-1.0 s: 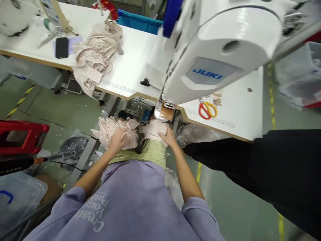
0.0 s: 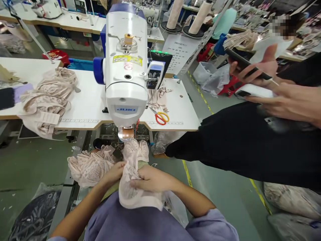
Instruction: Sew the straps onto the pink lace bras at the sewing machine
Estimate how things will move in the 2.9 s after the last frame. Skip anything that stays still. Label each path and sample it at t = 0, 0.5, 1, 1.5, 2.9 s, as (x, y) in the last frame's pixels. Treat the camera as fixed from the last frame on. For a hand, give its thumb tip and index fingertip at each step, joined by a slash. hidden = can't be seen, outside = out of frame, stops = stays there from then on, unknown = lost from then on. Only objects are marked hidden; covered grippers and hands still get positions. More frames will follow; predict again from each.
pink lace bra: (136, 186) (143, 164) (139, 164) (135, 154) (129, 158)
pink bra strap: hidden (161, 97) (153, 136) (141, 136) (131, 135)
left hand: (133, 164)/(131, 169) (137, 157)/(134, 164) (140, 152)/(142, 150) (129, 141)/(133, 136) (126, 143)/(129, 136)
right hand: (131, 189)/(144, 191) (158, 103)/(158, 103) (150, 136)/(150, 137) (141, 132)/(140, 133) (130, 122)/(130, 122)

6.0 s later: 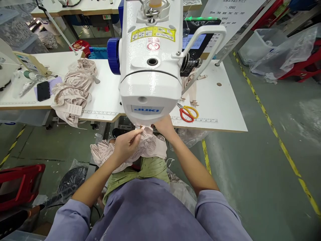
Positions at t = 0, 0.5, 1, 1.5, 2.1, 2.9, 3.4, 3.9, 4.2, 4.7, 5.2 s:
pink lace bra: (148, 144) (148, 144) (148, 143) (148, 143) (146, 142) (146, 144) (158, 168) (139, 157) (149, 160) (147, 169) (149, 168)
pink bra strap: hidden hidden hidden hidden hidden hidden (167, 143) (183, 145) (162, 151) (150, 161) (152, 157)
left hand: (139, 136)/(143, 131) (139, 133)/(144, 128) (139, 133)/(143, 128) (136, 132)/(140, 128) (134, 130)/(137, 129) (139, 131)/(135, 133) (147, 164)/(143, 170) (116, 144)/(117, 141) (138, 148)/(142, 148) (147, 162)/(149, 160) (148, 159)/(146, 158)
right hand: (150, 115)/(149, 116) (150, 115)/(146, 114) (149, 114)/(149, 115) (148, 114)/(145, 111) (149, 114)/(148, 112) (150, 115)/(148, 114) (167, 133)/(170, 134) (208, 131)/(207, 137) (161, 153)/(165, 151) (151, 164)/(154, 163) (151, 159)/(151, 161)

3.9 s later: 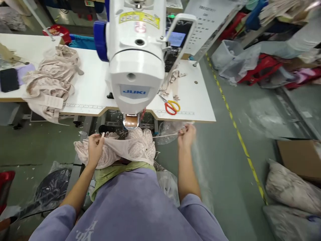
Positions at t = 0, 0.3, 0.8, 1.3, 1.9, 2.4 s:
pink lace bra: (128, 149) (138, 150) (136, 157) (138, 156) (136, 157) (136, 160)
pink bra strap: (168, 135) (149, 140) (139, 149) (140, 147) (141, 145) (134, 152)
left hand: (105, 138)/(105, 136) (127, 139)/(131, 139) (136, 150)/(138, 149) (137, 148)/(135, 148) (132, 150)/(136, 150) (133, 152)/(134, 153)
right hand: (187, 122)/(187, 127) (149, 142)/(152, 141) (139, 152)/(142, 151) (139, 148)/(139, 150) (142, 146)/(142, 147) (136, 160)/(135, 162)

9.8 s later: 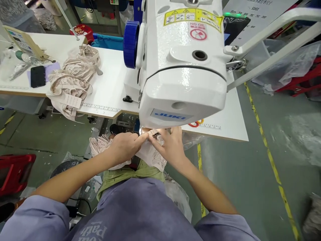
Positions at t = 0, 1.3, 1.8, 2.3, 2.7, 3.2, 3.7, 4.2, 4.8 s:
pink lace bra: (151, 151) (159, 146) (159, 145) (157, 146) (154, 147) (148, 176) (131, 169) (138, 172) (139, 175)
pink bra strap: (152, 133) (153, 135) (153, 135) (151, 135) (149, 137) (158, 157) (133, 148) (136, 159) (137, 157)
left hand: (137, 140)/(145, 135) (141, 140)/(146, 133) (142, 140)/(147, 132) (141, 140)/(146, 130) (141, 140)/(143, 131) (140, 158)/(141, 162) (123, 149)/(121, 152) (131, 154)/(133, 157) (136, 156)/(136, 163)

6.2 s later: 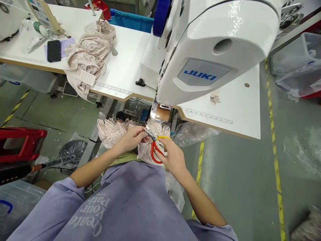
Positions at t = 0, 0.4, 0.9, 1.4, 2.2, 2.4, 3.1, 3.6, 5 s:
pink lace bra: (149, 150) (149, 146) (146, 147) (151, 146) (154, 147) (162, 145) (170, 128) (172, 129) (165, 124)
pink bra strap: (147, 135) (148, 131) (146, 133) (148, 130) hidden hidden (181, 136) (181, 135) hidden
red and yellow scissors: (157, 145) (162, 152) (156, 147) (170, 151) (215, 105) stops
left hand: (147, 133)/(148, 139) (149, 128)/(145, 137) (148, 130)/(147, 137) (147, 128)/(147, 133) (160, 136)/(152, 138) (169, 127)/(161, 137) (159, 116)/(160, 113) (159, 116)/(161, 112) (158, 115)/(158, 116)
right hand: (157, 150)/(157, 141) (161, 158)/(163, 147) (156, 152)/(156, 142) (170, 152)/(171, 145) (154, 150)/(153, 137) (172, 127)/(164, 127) (169, 103)/(169, 107) (168, 102)/(167, 102) (171, 101)/(169, 101)

